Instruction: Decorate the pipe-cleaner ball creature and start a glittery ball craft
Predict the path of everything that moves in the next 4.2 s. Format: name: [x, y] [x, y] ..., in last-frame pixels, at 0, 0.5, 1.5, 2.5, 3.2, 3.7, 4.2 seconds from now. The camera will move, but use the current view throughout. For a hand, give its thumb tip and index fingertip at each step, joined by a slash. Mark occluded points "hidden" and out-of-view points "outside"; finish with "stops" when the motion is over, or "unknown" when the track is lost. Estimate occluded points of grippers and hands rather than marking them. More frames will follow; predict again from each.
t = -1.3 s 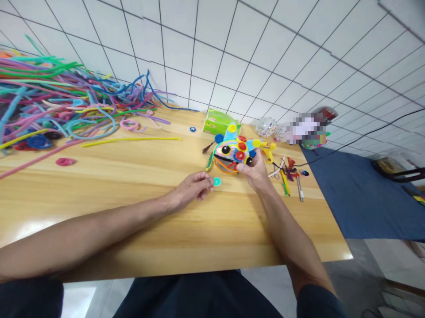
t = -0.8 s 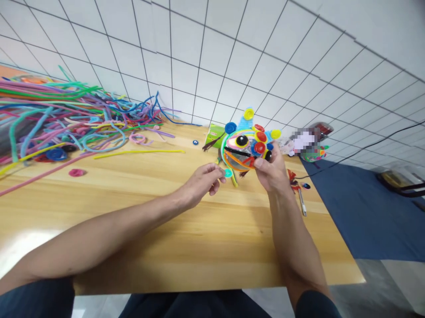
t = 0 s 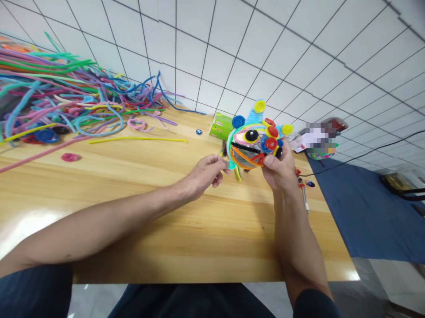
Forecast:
colorful pipe-cleaner ball creature: [255, 144] [254, 144] hidden [267, 141] stops
teal button: [232, 165] [231, 164] [233, 129] [228, 117] [237, 129] [239, 132] [241, 132]
left hand: [227, 166]/[225, 167] [227, 166]/[225, 168] [234, 129]/[228, 133] [225, 118]/[221, 128] [229, 132]/[231, 137] [232, 141]/[236, 142] [229, 143]/[242, 137]

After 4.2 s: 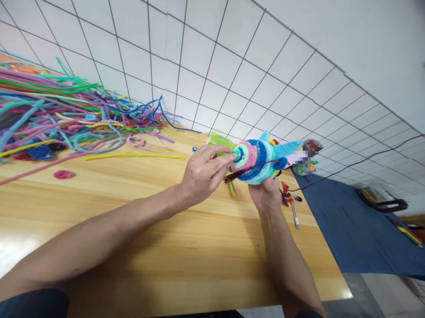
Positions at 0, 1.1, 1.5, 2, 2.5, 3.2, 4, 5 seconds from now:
colorful pipe-cleaner ball creature: [256, 162] [255, 162] [255, 163] [254, 165] [240, 165] [245, 174] [225, 179] [227, 174]
teal button: [237, 155] [235, 155] [235, 155] [243, 165] [242, 169] [250, 189] [234, 189] [230, 183]
left hand: [227, 163]/[238, 159] [231, 159]/[235, 155] [231, 160]/[235, 155] [232, 153]/[229, 169] [233, 165]/[237, 159] [250, 186]/[235, 162] [223, 189]/[213, 180] [222, 177]/[215, 170]
right hand: [264, 176]/[262, 151] [262, 178]/[260, 152] [262, 177]/[258, 151] [274, 174]/[256, 154] [254, 167]/[240, 163] [258, 188]/[249, 166] [234, 188]/[233, 172] [236, 177]/[235, 172]

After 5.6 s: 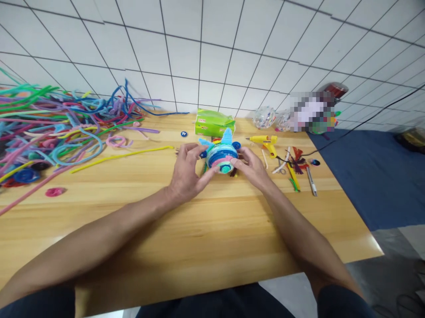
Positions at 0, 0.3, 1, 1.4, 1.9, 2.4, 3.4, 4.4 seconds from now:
teal button: [226, 169] [225, 167] [226, 164] [227, 164] [227, 164] [226, 164] [226, 158] [226, 158]
left hand: [218, 168]/[208, 149] [192, 146]/[174, 157] [225, 166]/[224, 158] [224, 166]/[225, 163] [223, 167]/[225, 162] [223, 165]/[223, 163] [225, 172]/[226, 153] [225, 171]/[224, 145]
right hand: [229, 159]/[231, 152] [229, 157]/[231, 154] [229, 153]/[230, 153] [229, 154]/[229, 151] [228, 170]/[228, 160] [230, 166]/[228, 163] [311, 143]/[304, 155] [262, 147]/[266, 147]

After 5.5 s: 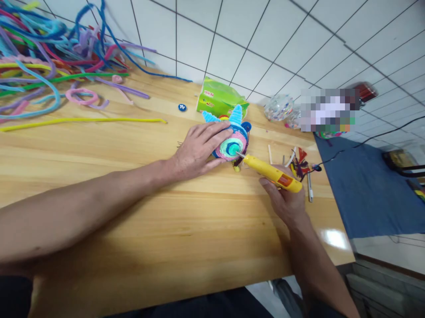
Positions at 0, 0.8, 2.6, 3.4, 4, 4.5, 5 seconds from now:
yellow hot glue gun: [274, 174] [271, 173] [275, 124] stops
red tassel: [302, 155] [302, 155] [302, 155] [302, 155] hidden hidden [310, 160]
right hand: [261, 179]/[261, 173] [259, 178]/[260, 175] [287, 137]/[292, 131] unknown

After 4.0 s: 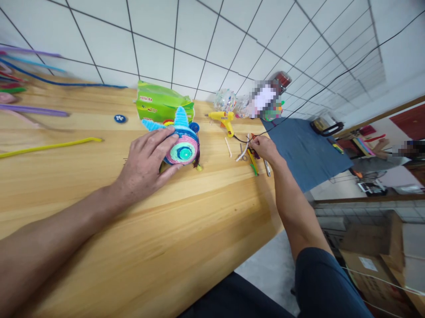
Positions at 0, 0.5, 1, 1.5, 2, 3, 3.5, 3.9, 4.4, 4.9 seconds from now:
red tassel: hidden hidden [260, 142] [259, 155] [197, 194] [209, 212] [189, 206] [185, 214] [190, 208] [193, 200]
left hand: [181, 164]/[181, 135] [181, 163]/[183, 136] [182, 164]/[180, 137] [182, 165]/[181, 137] [186, 170]/[182, 137] [193, 183]/[185, 185] [200, 192]/[188, 195] [200, 191]/[186, 195] [187, 181]/[192, 162] [183, 168]/[188, 147]
right hand: [253, 144]/[251, 146] [251, 144]/[249, 147] [267, 135]/[264, 137] [266, 132]/[267, 132] [197, 173]/[197, 170] [189, 196]/[189, 196] [191, 195]/[194, 192] [190, 199]/[195, 198] [189, 182]/[193, 188] [183, 171]/[191, 180]

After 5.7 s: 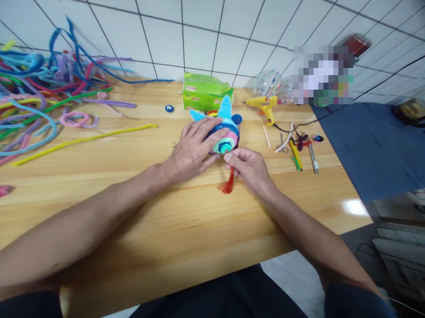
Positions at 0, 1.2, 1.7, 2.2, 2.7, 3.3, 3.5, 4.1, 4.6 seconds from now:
red tassel: [228, 183] [230, 180] [226, 175] stops
small pale stick: [267, 136] [267, 136] [267, 136] [277, 123] [251, 142] [238, 150] [237, 148] stops
right hand: [221, 153]/[226, 162] [223, 151]/[228, 162] [279, 133]/[278, 137] [282, 126]/[279, 123] [258, 141]/[255, 145] [237, 150]/[239, 155] [236, 148]/[239, 153] [237, 148]/[242, 154] [235, 145]/[238, 151]

